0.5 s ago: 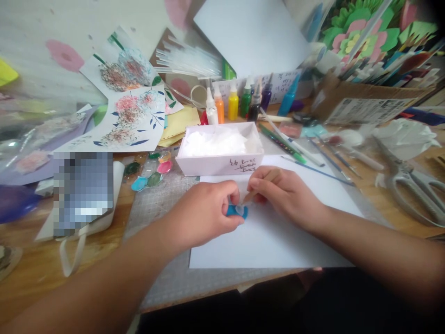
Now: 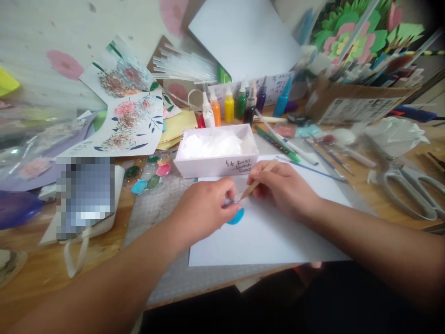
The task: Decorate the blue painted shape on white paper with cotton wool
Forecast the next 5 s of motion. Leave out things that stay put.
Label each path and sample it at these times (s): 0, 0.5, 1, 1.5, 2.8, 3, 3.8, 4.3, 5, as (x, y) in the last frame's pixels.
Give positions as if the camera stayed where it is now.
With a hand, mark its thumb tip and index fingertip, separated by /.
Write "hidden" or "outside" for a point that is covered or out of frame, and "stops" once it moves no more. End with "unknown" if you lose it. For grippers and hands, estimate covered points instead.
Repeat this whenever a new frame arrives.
wooden craft stick: (257, 182) (256, 188) hidden hidden (282, 198) (276, 200) (259, 192) (259, 189) hidden
small white cotton wool tuft: hidden hidden hidden hidden (249, 204) (247, 203) (240, 199) (241, 197) hidden
left hand: (238, 206)/(230, 204) (236, 197)/(228, 197) (217, 180)/(211, 189) (211, 175)/(211, 177) (240, 204)/(244, 211) (238, 204)/(243, 209) (236, 200)/(235, 199) (241, 207)/(241, 187) (237, 202)/(239, 192)
right hand: (251, 173)/(250, 185) (249, 178)/(250, 192) (263, 125)/(254, 134) (238, 137)/(245, 140) (268, 203)/(268, 207) (264, 207)/(262, 209) (249, 196)/(251, 202) (252, 183)/(257, 193) (247, 136)/(260, 142)

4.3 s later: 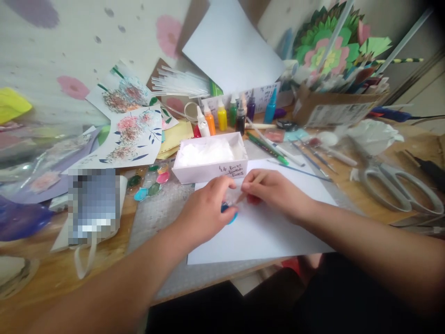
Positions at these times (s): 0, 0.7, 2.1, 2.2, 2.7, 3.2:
wooden craft stick: (248, 190) hidden hidden (279, 180) (267, 193) (258, 197)
left hand: (234, 208)/(233, 190) (229, 203)/(231, 195) (236, 211)/(230, 220) (234, 208)/(228, 217) (233, 211)/(228, 219) (234, 205)/(229, 213)
right hand: (241, 185)/(246, 194) (236, 143)/(248, 148) (251, 182)/(250, 197) (265, 162)/(258, 187) (256, 200)/(257, 201) (249, 204)/(249, 204)

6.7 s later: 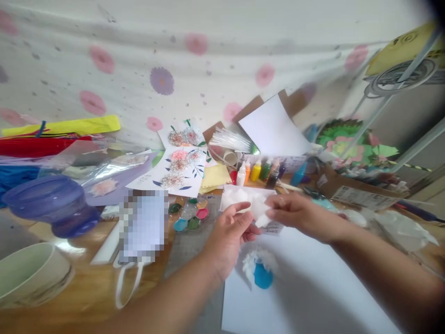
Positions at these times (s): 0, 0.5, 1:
white cotton wool piece: (259, 209) (252, 204) (239, 199)
left hand: (252, 212)/(251, 205) (246, 211)/(244, 211) (237, 203)/(237, 209)
right hand: (267, 211)/(280, 220) (260, 205)/(270, 212) (263, 197)/(263, 197)

